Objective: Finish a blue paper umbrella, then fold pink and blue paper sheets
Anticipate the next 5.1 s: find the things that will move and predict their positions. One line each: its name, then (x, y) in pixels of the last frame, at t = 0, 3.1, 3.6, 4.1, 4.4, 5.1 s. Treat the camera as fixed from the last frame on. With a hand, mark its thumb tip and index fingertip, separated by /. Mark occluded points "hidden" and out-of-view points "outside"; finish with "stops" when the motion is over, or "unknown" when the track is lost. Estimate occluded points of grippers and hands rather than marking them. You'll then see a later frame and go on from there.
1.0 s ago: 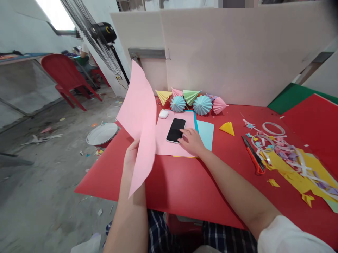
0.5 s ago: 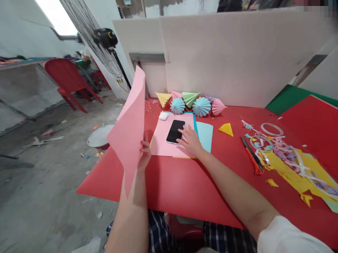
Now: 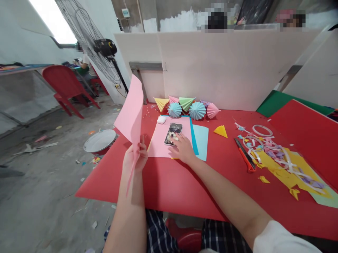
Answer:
pink paper sheet being folded: (132, 119) (186, 134) (213, 180) (177, 170) (163, 169) (215, 178)
left hand: (137, 144)/(139, 136) (176, 154)/(179, 150) (192, 166)/(186, 155) (164, 172)/(157, 165) (153, 178)/(148, 170) (197, 168)/(191, 160)

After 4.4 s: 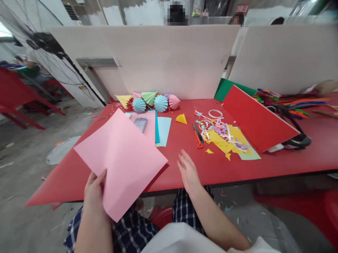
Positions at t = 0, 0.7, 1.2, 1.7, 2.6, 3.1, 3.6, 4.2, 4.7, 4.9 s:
pink paper sheet being folded: (121, 161) (166, 158) (171, 162) (181, 170) (180, 170) (178, 159) (176, 156) (176, 157) (178, 164) (180, 165)
left hand: (109, 171)/(104, 165) (151, 154)/(148, 149) (156, 163)/(155, 153) (152, 179)/(162, 170) (143, 165)/(158, 162) (152, 159)/(160, 155) (150, 158)/(159, 155) (158, 148)/(161, 147) (181, 177)/(177, 160) unknown
right hand: (183, 156)/(183, 151) (200, 171)/(192, 159) (194, 186)/(186, 184) (196, 159)/(196, 161) (185, 148)/(187, 150) (179, 140)/(182, 144) (176, 144)/(179, 147) (176, 146)/(178, 149) (176, 149)/(179, 152) (176, 149)/(179, 152)

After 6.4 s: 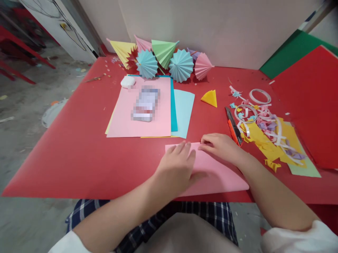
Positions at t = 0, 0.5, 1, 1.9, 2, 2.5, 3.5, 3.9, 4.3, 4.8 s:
light blue paper sheet: (183, 113) (184, 110) (184, 112) (184, 104) stops
left hand: (208, 174)/(194, 151) (197, 154)/(191, 134) (181, 134)/(185, 129) (191, 127)/(189, 118) (195, 136)/(193, 125) (204, 184)/(200, 156) (201, 178)/(199, 155) (196, 173)/(199, 156) stops

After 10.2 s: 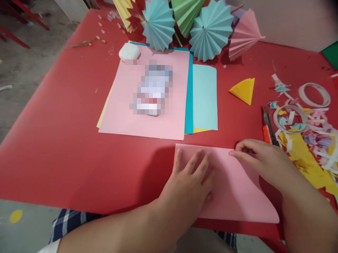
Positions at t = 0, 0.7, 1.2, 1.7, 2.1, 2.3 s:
left hand: (214, 189)/(218, 170) (212, 186)/(215, 163) stops

